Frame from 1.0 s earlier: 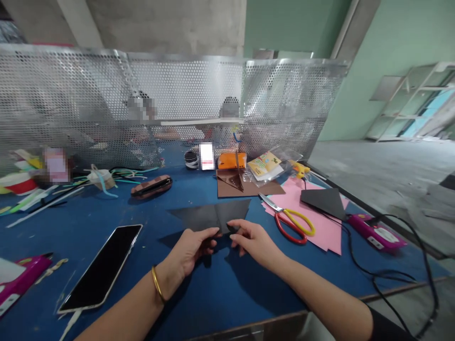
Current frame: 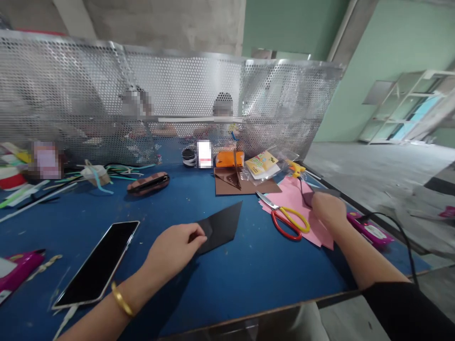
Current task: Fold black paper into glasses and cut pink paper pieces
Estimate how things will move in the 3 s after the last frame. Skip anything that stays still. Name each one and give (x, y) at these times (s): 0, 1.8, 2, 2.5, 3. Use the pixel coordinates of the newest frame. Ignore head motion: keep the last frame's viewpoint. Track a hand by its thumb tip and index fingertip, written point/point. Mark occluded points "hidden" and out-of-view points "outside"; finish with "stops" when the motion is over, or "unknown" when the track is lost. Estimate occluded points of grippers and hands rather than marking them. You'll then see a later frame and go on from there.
black folded paper: (212, 230) (215, 239) (215, 240) (211, 240) (209, 235)
yellow hot glue gun: (296, 170) hidden (354, 157) (264, 212) (241, 229)
left hand: (206, 237)/(202, 248) (210, 250)/(210, 247) (208, 253)/(211, 247) (206, 256)/(205, 251) (202, 259)/(200, 259)

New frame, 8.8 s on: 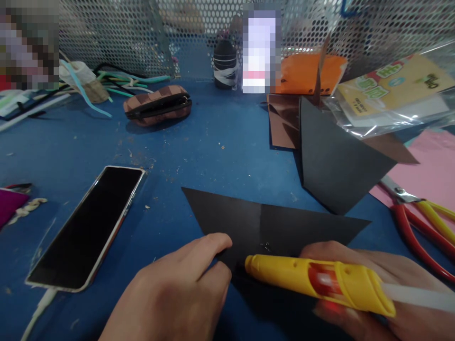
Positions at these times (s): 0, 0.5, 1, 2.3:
black folded paper: (262, 237) (260, 233) (263, 238) (271, 242)
yellow hot glue gun: hidden hidden (438, 276) outside
left hand: (208, 281)/(228, 278) (221, 269)/(228, 285) (232, 253)/(227, 265) outside/(287, 285)

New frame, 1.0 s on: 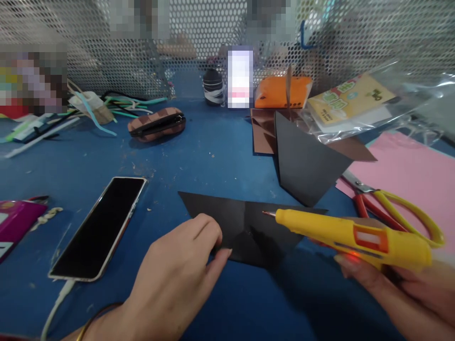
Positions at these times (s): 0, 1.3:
yellow hot glue gun: (359, 240) (392, 303)
left hand: (220, 242)/(216, 252) (283, 331)/(265, 265)
right hand: (340, 254)/(328, 245) (382, 325)/(358, 293)

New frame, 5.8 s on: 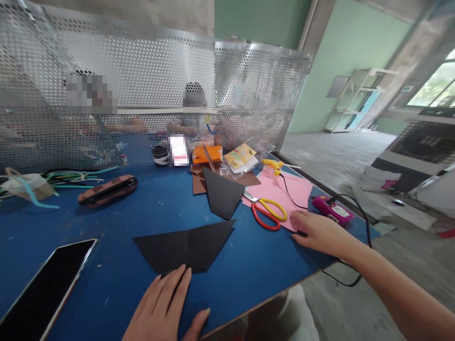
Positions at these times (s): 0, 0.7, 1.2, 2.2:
scissors with red and yellow handles: (264, 209) (267, 205) (247, 192) (245, 192)
stack of pink paper sheets: (283, 195) (285, 194) (285, 197) (285, 209)
left hand: (203, 311)/(193, 271) (280, 242)/(273, 225) (255, 216)/(253, 207) (252, 215)/(251, 204)
right hand: (295, 235)/(293, 228) (300, 221)/(292, 222) (293, 225)/(294, 226) (309, 241)/(296, 238)

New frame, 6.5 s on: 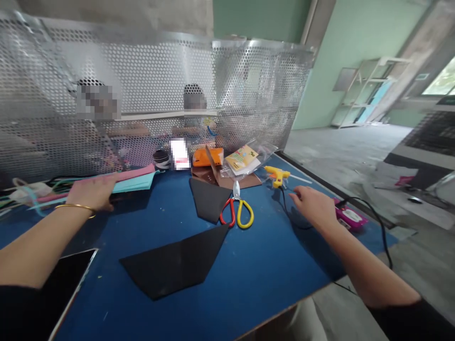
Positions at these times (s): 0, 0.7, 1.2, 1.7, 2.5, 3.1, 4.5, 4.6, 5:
black folded paper: (179, 263) (183, 265) (180, 268) (181, 264) (182, 239) (185, 236) (179, 243) (180, 244) (189, 239)
right hand: (291, 193)/(292, 194) (209, 244)/(208, 240) (209, 243)/(208, 239) (203, 285)/(200, 286) (210, 264)/(201, 263) (212, 259)/(201, 256) (208, 245)/(210, 254) (209, 246)/(210, 255) (214, 259)/(213, 260)

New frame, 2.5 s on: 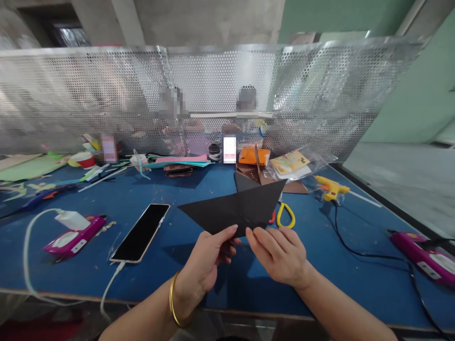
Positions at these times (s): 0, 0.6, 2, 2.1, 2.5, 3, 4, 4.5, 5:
left hand: (237, 225)/(237, 236) (238, 226)/(237, 223) (247, 226)/(240, 220) (248, 226)/(242, 222) (245, 226)/(238, 222) (249, 228)/(246, 227) (252, 230)/(249, 230) (246, 225)/(243, 227) (253, 227)/(250, 229)
right hand: (254, 236)/(246, 234) (256, 234)/(246, 228) (253, 223)/(253, 231) (253, 224)/(253, 232) (257, 235)/(257, 235) (261, 231)/(260, 238) (255, 230)/(259, 238) (262, 239)/(259, 236) (260, 230)/(265, 241)

